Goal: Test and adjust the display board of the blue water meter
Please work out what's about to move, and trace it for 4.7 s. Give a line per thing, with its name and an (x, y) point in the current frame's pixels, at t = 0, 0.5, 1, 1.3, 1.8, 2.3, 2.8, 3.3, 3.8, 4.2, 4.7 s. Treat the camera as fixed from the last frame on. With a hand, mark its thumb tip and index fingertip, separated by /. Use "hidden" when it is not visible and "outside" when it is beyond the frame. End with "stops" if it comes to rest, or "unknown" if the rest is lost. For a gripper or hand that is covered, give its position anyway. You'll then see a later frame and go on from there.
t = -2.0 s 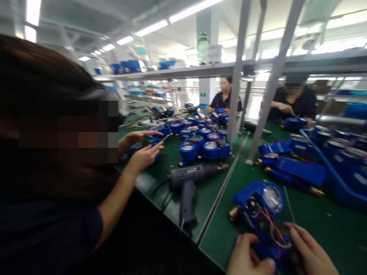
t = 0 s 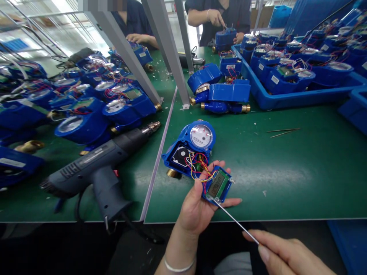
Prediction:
display board in blue cover: (218, 186) (214, 186) (213, 187) (213, 186) (212, 186) (212, 186) (210, 187) (210, 186) (207, 186) stops
long thin screwdriver: hidden hidden (234, 234) (233, 235) (232, 227) (234, 229) (233, 233) (233, 224) (230, 228) stops
left hand: (199, 177)/(215, 164) (192, 177)/(212, 166) (190, 179)/(209, 167) (189, 179)/(208, 167) (188, 180)/(207, 167) (187, 180)/(206, 166) (184, 182)/(204, 168) (186, 180)/(205, 167) stops

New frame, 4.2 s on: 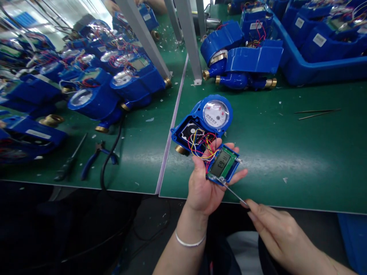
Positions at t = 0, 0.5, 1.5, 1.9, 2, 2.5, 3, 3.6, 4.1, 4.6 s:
display board in blue cover: (223, 165) (222, 167) (221, 173) (220, 176) (220, 176) (222, 176) (204, 181) (209, 180) (211, 179) (221, 179)
long thin screwdriver: (245, 204) (244, 206) (267, 191) (272, 172) (271, 170) (268, 170) (267, 169) (265, 168) (264, 167) (258, 142)
left hand: (195, 155)/(218, 143) (197, 155)/(220, 144) (185, 161)/(220, 149) (217, 201)/(218, 158) (223, 202)/(214, 159) (231, 203)/(222, 168) (200, 200)/(204, 173) (206, 199)/(208, 169) (212, 197)/(212, 169) (231, 200)/(225, 172)
right hand: (256, 220)/(243, 204) (256, 221)/(241, 207) (275, 211)/(264, 195) (272, 188)/(264, 175) (271, 188)/(263, 174) (269, 188)/(261, 173) (268, 188)/(259, 173) (268, 187)/(260, 172) (267, 186)/(259, 172) (262, 149)/(261, 135)

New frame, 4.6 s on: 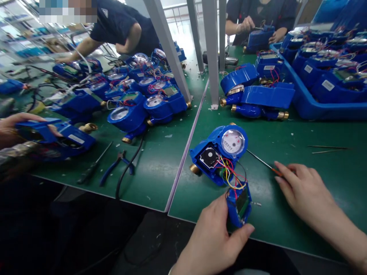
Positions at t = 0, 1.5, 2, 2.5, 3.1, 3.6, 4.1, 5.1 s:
left hand: (249, 230)/(243, 199) (216, 181)/(190, 155) stops
right hand: (279, 179)/(277, 163) (220, 167)/(225, 171) (219, 170)/(225, 172) (220, 167)/(226, 173) (235, 169)/(241, 176) (219, 168)/(222, 168) (219, 166)/(226, 171) (234, 174)/(242, 179)

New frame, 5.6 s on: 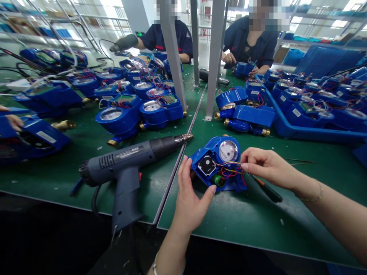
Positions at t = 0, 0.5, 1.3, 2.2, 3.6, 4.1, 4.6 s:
display board in blue cover: (234, 183) (237, 184) (248, 196) (247, 198) (245, 195) stops
open blue water meter body: (215, 161) (215, 160) (219, 153) (222, 148) stops
left hand: (212, 187)/(189, 160) (219, 190)/(187, 161) (223, 180)/(193, 156) (225, 167)/(220, 158) (221, 161)/(221, 158) (222, 161)/(222, 160) (223, 162)/(224, 160)
right hand: (243, 169)/(259, 174) (234, 190)/(232, 166) (244, 180)/(237, 163) (247, 190)/(233, 172) (232, 157)/(230, 153) stops

